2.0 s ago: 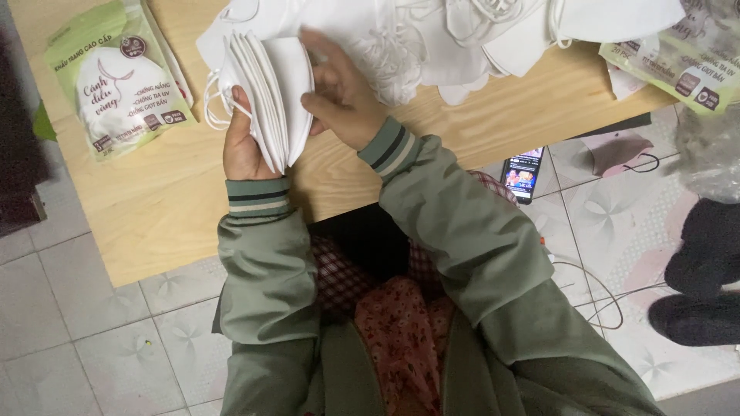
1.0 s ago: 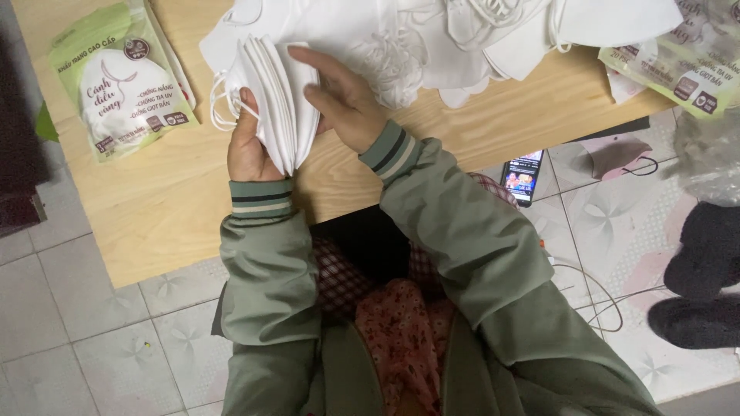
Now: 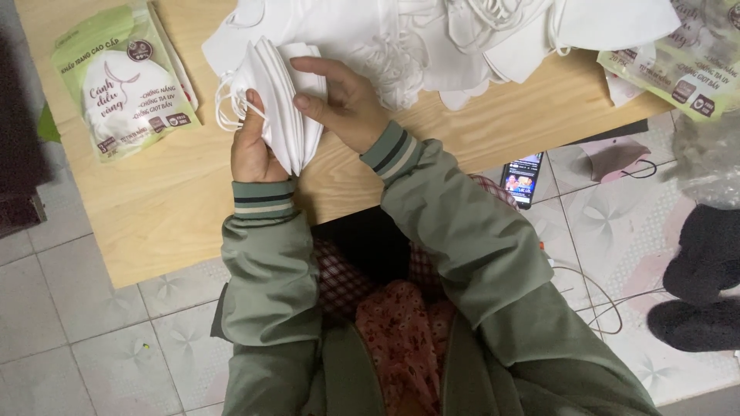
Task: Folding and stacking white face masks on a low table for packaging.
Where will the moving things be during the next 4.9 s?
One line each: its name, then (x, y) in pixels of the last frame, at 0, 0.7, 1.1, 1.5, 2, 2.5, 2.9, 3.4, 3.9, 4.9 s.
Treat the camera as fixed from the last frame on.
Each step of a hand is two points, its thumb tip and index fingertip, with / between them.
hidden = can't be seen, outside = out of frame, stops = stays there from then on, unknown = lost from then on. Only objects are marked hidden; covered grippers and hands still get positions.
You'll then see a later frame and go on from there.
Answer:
stack of white face masks: (283, 104) (284, 104) (284, 105) (286, 104) (286, 104) (248, 121) (277, 132) (275, 113) (193, 79) (169, 88)
green plastic mask pouch: (680, 67) (680, 67) (680, 67) (680, 67) (680, 67) (680, 67) (680, 67) (680, 67) (678, 59) (635, 12)
left hand: (248, 96)/(279, 89) (249, 97)/(280, 91) (251, 97)/(281, 88) (251, 98)/(278, 93) (251, 98)/(271, 91) (224, 125)/(205, 106) (288, 159)/(214, 79) (302, 164)/(274, 120) (229, 119)/(212, 99) (211, 119)/(191, 115)
right hand: (301, 106)/(296, 65) (307, 95)/(296, 70) (305, 100)/(301, 65) (300, 102)/(297, 63) (303, 95)/(303, 48) (285, 125)/(290, 41) (309, 136)/(293, 96) (311, 116)/(298, 71) (693, 51)/outside outside

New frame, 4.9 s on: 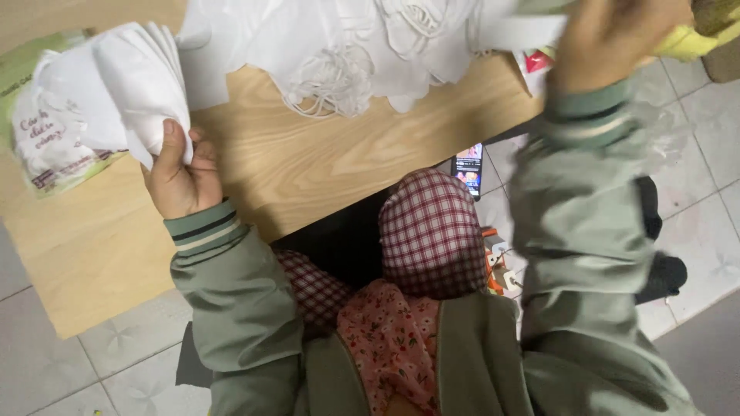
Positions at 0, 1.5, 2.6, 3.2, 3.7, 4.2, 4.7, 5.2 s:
stack of white face masks: (121, 92) (326, 143) (329, 141) (294, 149) (305, 160) (305, 165) (257, 163) (282, 174)
green plastic mask pouch: (543, 14) (245, 149) (216, 168) (222, 168) (205, 166) (220, 164) (258, 145) (309, 166)
left hand: (169, 124)/(146, 120) (225, 131)/(224, 122) (261, 165)/(237, 133) (256, 146)/(254, 137) (270, 161)/(264, 138) (283, 166)/(280, 140) (308, 168)/(301, 139) (361, 202)/(359, 192)
right hand: outside (342, 159)/(348, 130) (346, 144)/(347, 117) (303, 139)/(307, 125) (304, 143)/(309, 150) (301, 151)/(302, 137) (295, 162)/(294, 147) (333, 149)/(334, 132)

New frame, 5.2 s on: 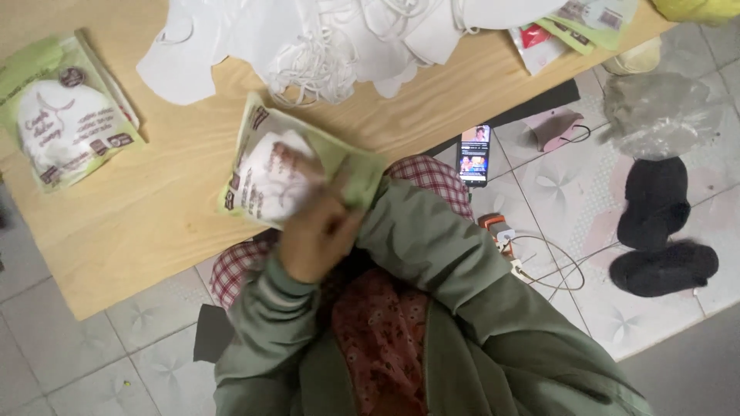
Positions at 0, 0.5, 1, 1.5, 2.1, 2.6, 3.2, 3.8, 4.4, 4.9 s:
stack of white face masks: (275, 176) (287, 203) hidden hidden hidden hidden hidden hidden hidden hidden
green plastic mask pouch: (298, 168) (306, 191) (35, 103) (58, 121) stops
white face mask: hidden hidden hidden hidden (295, 47) (274, 33) (243, 128) (236, 117) stops
left hand: (348, 203)/(345, 193) (277, 216)/(266, 192) (46, 149)/(17, 112) (162, 132)/(88, 80) (239, 115)/(238, 103) (217, 100)/(224, 95) (203, 124)/(196, 113) (195, 122)/(161, 95) (192, 124)/(192, 102) (195, 121)/(195, 101)
right hand: (325, 148)/(326, 131) (310, 151)/(311, 126) (302, 162)/(297, 153) (288, 161)/(283, 146) (303, 59)/(295, 1) (279, 49)/(271, 35) (257, 103)/(255, 71) (279, 51)/(280, 37) (312, 51)/(316, 5) (322, 44)/(330, 26)

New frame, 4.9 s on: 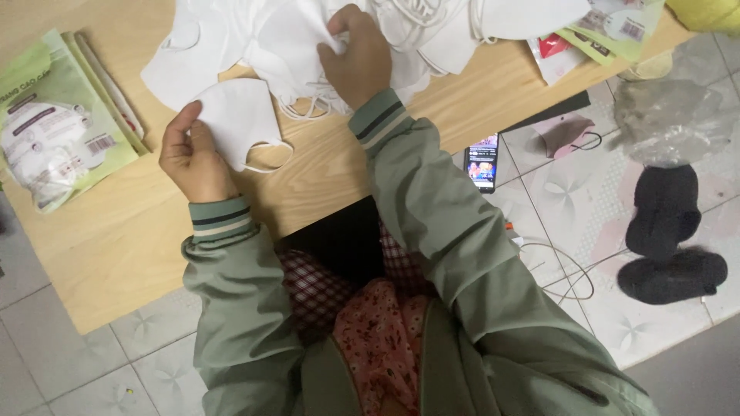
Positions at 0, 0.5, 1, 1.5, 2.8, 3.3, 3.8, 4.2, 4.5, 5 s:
white face mask: (289, 44) (290, 49) (259, 62) (252, 112) hidden hidden hidden hidden hidden hidden
white face mask: hidden hidden hidden (297, 32) (234, 107) (241, 117) (239, 118) (236, 119) (229, 125) hidden
white face mask: hidden hidden hidden hidden hidden (289, 45) (289, 45) (288, 43) (252, 34) (224, 109)
left hand: (196, 126)/(196, 106) (197, 123)/(196, 104) (182, 113)/(198, 103) (203, 113)/(206, 101) (178, 117)/(187, 101) (196, 124)/(189, 106) (195, 123)/(190, 104) (191, 124)/(186, 107) (175, 120)/(180, 106) (149, 120)/(175, 104)
right hand: (326, 47)/(334, 28) (327, 30)/(332, 22) (307, 44)/(308, 35) (286, 92)/(290, 88) (275, 92)/(275, 84) (305, 39)/(318, 16) (326, 38)/(333, 25) (325, 31)/(326, 27) (303, 44)/(308, 30) (271, 100)/(271, 94)

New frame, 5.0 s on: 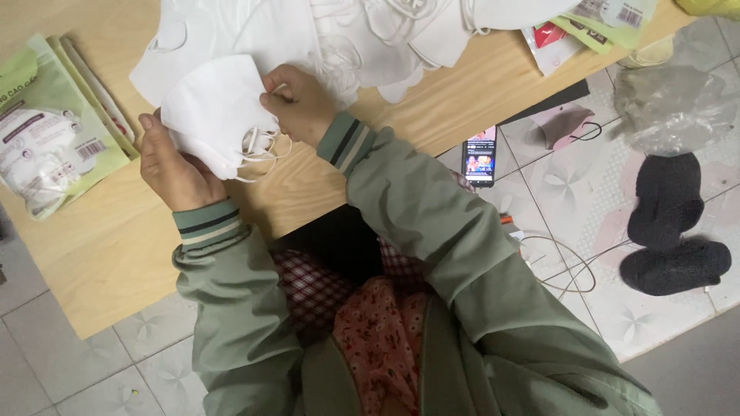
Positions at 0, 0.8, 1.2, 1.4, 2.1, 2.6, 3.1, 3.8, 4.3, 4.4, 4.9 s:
white face mask: (216, 110) (232, 118) (231, 120) (231, 119) (230, 117) (225, 119) (226, 118) hidden hidden hidden hidden
white face mask: hidden (287, 43) (287, 43) (289, 45) (290, 42) (289, 42) (290, 44) (229, 116) (233, 128) stops
left hand: (140, 123)/(167, 106) (188, 126)/(183, 110) (188, 127)/(184, 110) (188, 127)/(184, 110) (188, 125)/(181, 109) (185, 126)/(180, 109) (185, 124)/(178, 107) (170, 118)/(172, 105) (188, 125)/(160, 105) (186, 127)/(156, 104) (182, 127)/(174, 112)
right hand: (265, 100)/(265, 94) (316, 37)/(326, 1) (328, 37)/outside (336, 46)/outside (334, 29)/(339, 21) (336, 53)/outside (326, 38)/(330, 15) (265, 100)/(258, 87) (265, 114)/(260, 95) (268, 89)/(267, 75) (277, 50)/(299, 29)

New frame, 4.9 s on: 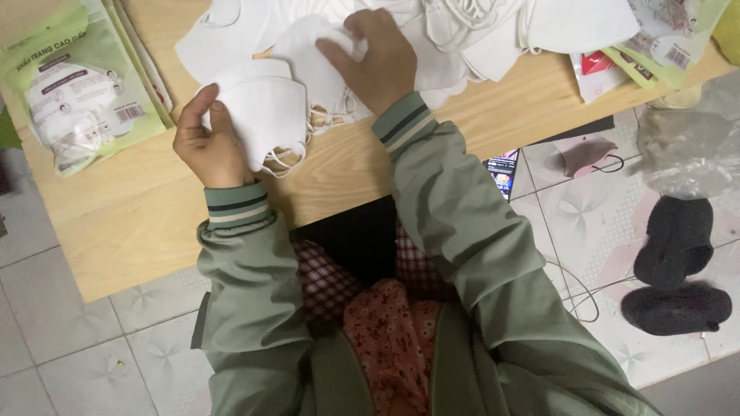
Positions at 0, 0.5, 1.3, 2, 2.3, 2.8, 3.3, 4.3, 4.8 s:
white face mask: (264, 118) (261, 116) (217, 114) (220, 116) hidden hidden hidden hidden hidden
white face mask: (314, 55) (328, 44) (285, 78) (271, 49) (235, 109) (243, 120) (204, 122) hidden hidden
white face mask: hidden hidden hidden hidden hidden hidden (306, 86) (252, 130) (205, 126)
left hand: (218, 107)/(214, 91) (213, 105)/(207, 85) (160, 112)/(146, 98) (159, 109)/(150, 94) (163, 98)/(172, 85) (214, 107)/(168, 69) (170, 121)/(159, 103) (192, 112)/(204, 111) (149, 127)/(140, 110)
right hand: (324, 44)/(349, 27) (366, 15)/(375, 14) (310, 34)/(318, 18) (330, 7)/(336, 3) (287, 63)/(293, 59) (280, 75)/(281, 62) (321, 63)/(311, 38) (275, 88)/(274, 81) (299, 86)/(315, 45)

